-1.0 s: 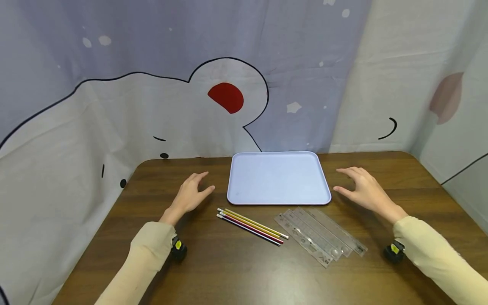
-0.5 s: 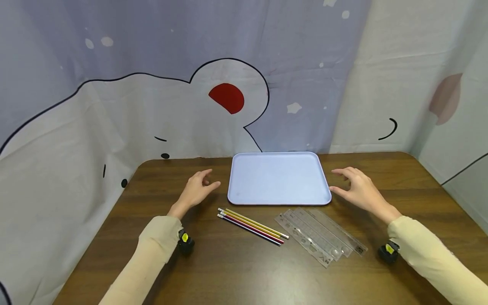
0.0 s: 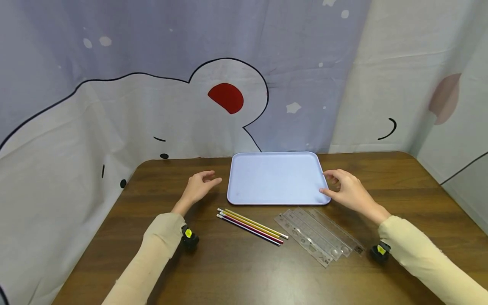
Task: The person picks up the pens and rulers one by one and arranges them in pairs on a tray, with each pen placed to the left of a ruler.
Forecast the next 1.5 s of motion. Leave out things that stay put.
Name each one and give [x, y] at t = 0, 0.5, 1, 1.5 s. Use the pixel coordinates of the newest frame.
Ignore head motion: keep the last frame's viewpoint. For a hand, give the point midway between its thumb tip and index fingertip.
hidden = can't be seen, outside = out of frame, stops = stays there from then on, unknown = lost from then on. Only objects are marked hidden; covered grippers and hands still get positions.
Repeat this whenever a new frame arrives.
right hand: [318, 182] [309, 183] [302, 183] [295, 182]

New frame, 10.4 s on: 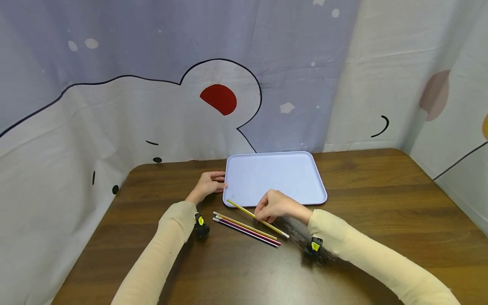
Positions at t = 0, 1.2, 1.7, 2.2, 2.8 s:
yellow pencil: [258, 219] [253, 211] [252, 206] [250, 202] [246, 198]
right hand: [254, 216] [248, 208] [247, 203] [245, 199] [241, 195]

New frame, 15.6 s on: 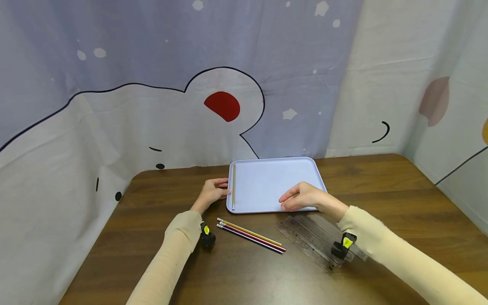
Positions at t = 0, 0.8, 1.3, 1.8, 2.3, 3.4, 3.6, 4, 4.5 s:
right hand: [279, 204] [290, 208] [296, 209] [302, 208] [308, 210] [318, 216] [320, 217] [322, 218] [324, 222]

